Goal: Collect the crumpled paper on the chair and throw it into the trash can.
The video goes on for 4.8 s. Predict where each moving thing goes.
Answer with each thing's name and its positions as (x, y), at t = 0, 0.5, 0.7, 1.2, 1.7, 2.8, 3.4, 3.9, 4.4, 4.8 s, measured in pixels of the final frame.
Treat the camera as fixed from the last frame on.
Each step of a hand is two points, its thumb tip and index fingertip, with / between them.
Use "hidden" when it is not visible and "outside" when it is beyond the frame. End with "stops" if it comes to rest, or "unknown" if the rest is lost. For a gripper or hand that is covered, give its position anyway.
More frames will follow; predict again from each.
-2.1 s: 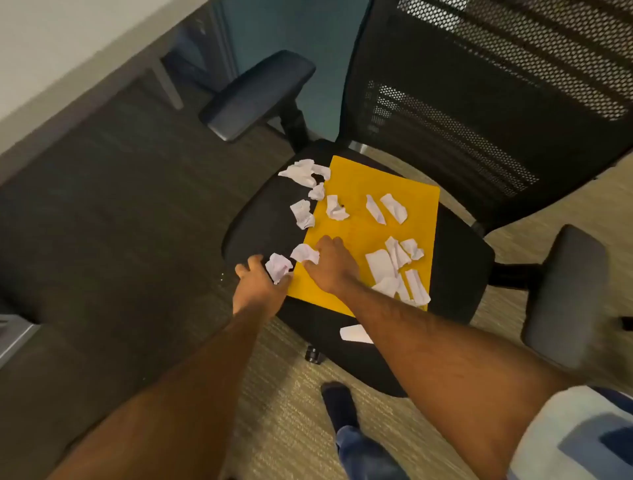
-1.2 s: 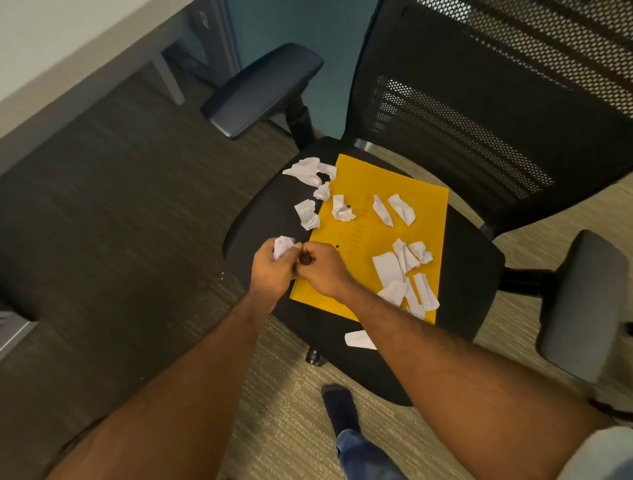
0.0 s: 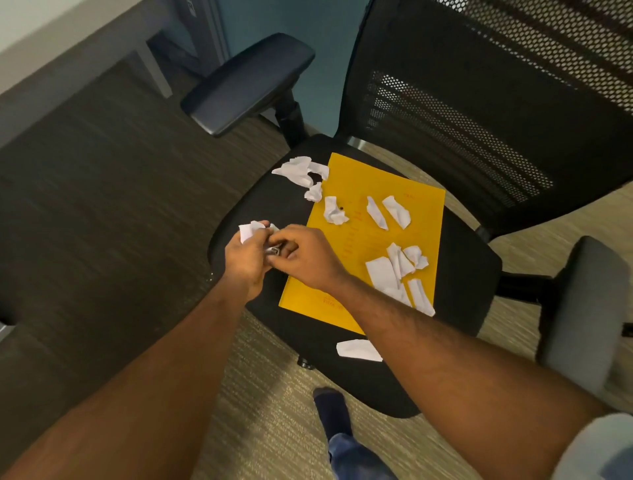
crumpled white paper bunch: (255, 234) (255, 240) (255, 239) (255, 235) (256, 232) (256, 232) (261, 242) (211, 313) (122, 450) (101, 473)
left hand: (269, 231)/(268, 223) (266, 232)/(263, 228) (266, 230)/(263, 226) (265, 225)/(261, 220) (266, 222)/(261, 216) (264, 225)/(258, 220) (253, 239)/(259, 231) (120, 339)/(171, 314) outside outside
right hand: (269, 257)/(268, 245) (318, 217)/(341, 193) (328, 207)/(335, 195) (335, 197)/(336, 191) (337, 191)/(349, 196) (306, 196)/(316, 187) (262, 243)/(249, 232) (158, 341)/(146, 334) outside outside

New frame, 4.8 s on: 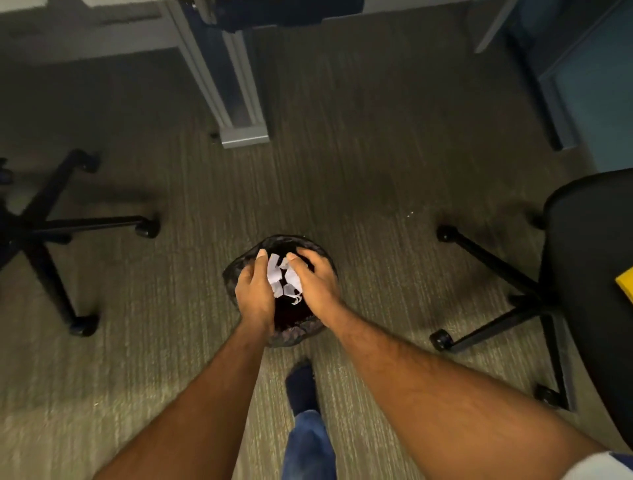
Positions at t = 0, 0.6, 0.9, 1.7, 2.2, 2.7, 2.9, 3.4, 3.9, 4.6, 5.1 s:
crumpled white paper bunch: outside outside outside outside outside outside outside outside outside (596, 310) (585, 306)
left hand: (264, 252)/(275, 257) (316, 276)/(319, 276) (407, 270)/(404, 268) outside outside outside outside outside outside outside outside
right hand: (286, 253)/(291, 252) (360, 292)/(359, 293) (441, 299)/(442, 295) outside outside outside outside outside outside outside outside

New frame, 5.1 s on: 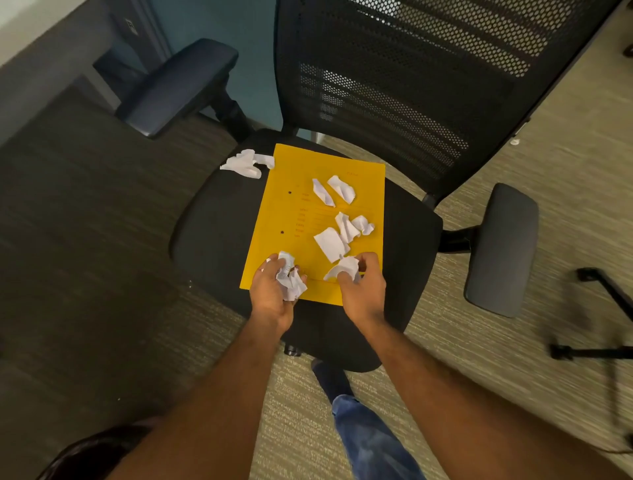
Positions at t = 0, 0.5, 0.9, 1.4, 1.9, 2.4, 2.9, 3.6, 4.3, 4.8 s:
crumpled white paper bunch: (290, 278) (290, 272) (239, 290) (162, 369) (101, 457) (123, 472) (123, 472) (123, 472) hidden hidden
left hand: (285, 260)/(285, 255) (263, 251)/(271, 252) (187, 301)/(204, 293) (71, 436)/(79, 424) outside outside (56, 461)/(59, 452) (205, 301)/(204, 297) (311, 237)/(304, 235) (344, 238)/(311, 227)
right hand: (342, 273)/(350, 260) (290, 269)/(287, 248) (222, 288)/(208, 294) (87, 428)/(81, 436) outside outside (139, 419)/(128, 423) (268, 293)/(263, 287) (345, 224)/(364, 205) (346, 221)/(366, 209)

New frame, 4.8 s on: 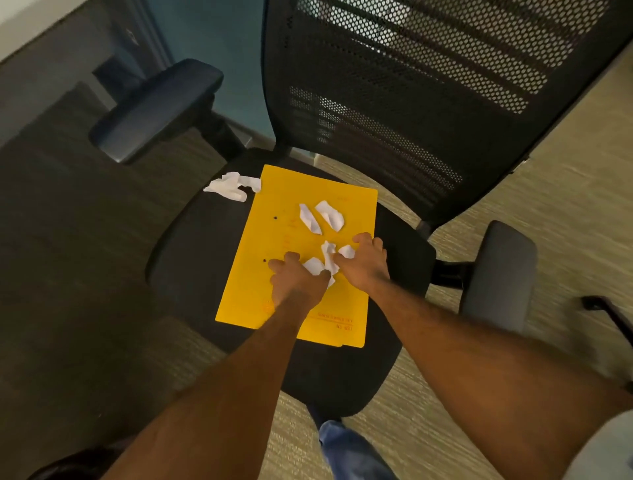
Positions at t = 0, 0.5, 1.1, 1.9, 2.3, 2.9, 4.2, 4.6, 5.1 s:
crumpled white paper bunch: (328, 260) (332, 261) (313, 254) (289, 245) (286, 245) (292, 240) (149, 355) (94, 430) outside
left hand: (329, 271)/(296, 257) (327, 279)/(303, 257) (308, 236)/(313, 231) (285, 238)/(276, 223) (280, 237)/(272, 222) (271, 234)/(267, 222) (61, 403)/(74, 385) outside outside
right hand: (331, 253)/(354, 239) (344, 256)/(351, 241) (316, 254)/(316, 245) (308, 226)/(332, 201) (311, 228)/(318, 214) (296, 241)/(287, 225) (51, 407)/(51, 408) outside outside

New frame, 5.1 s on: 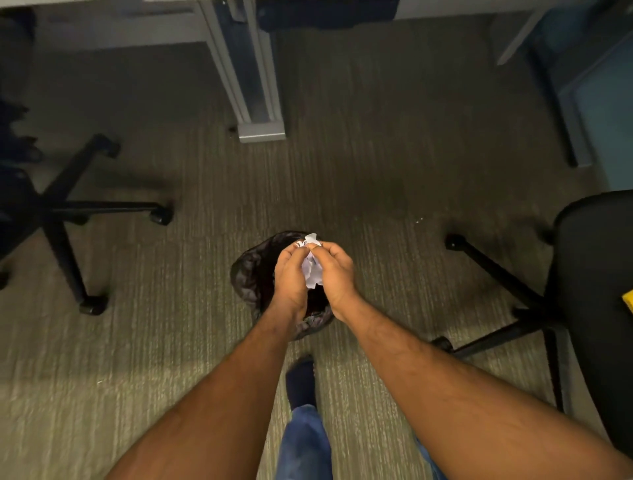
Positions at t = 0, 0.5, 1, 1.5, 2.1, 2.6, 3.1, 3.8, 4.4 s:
crumpled white paper bunch: (312, 261) (295, 281) (295, 281) (295, 281) hidden hidden hidden hidden hidden
crumpled white paper: outside outside outside outside outside outside outside outside (557, 220)
small white paper scrap: outside outside outside outside outside outside outside outside (531, 233)
left hand: (311, 249)/(316, 248) (287, 260)/(285, 258) (352, 253)/(347, 248) (494, 257)/(491, 247) outside outside outside outside outside
right hand: (309, 247)/(306, 250) (305, 257)/(307, 256) (407, 271)/(404, 266) (566, 279)/(563, 277) outside outside outside outside outside

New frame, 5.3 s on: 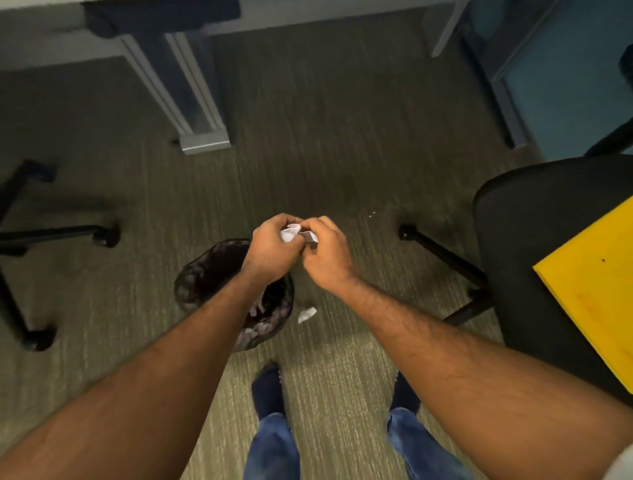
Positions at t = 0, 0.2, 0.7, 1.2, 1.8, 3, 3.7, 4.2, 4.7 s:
crumpled white paper: (295, 234) (259, 245) (235, 291) (253, 291) stops
small white paper scrap: (307, 315) (307, 315) (307, 315) (307, 315) (307, 315) (307, 315) (303, 333) (305, 327) (312, 320)
left hand: (304, 237)/(306, 227) (254, 247)/(251, 240) (207, 271)/(205, 265) (224, 279)/(223, 273) (296, 305)/(292, 297) (304, 356)/(294, 342) (300, 337)/(291, 329) (300, 335)/(298, 334) (311, 331)/(312, 332)
right hand: (310, 248)/(298, 232) (258, 261)/(247, 247) (200, 286)/(200, 271) (233, 289)/(232, 280) (312, 312)/(308, 309) (318, 343)/(316, 336) (309, 331)/(306, 325) (317, 330)/(314, 326) (312, 321)/(312, 324)

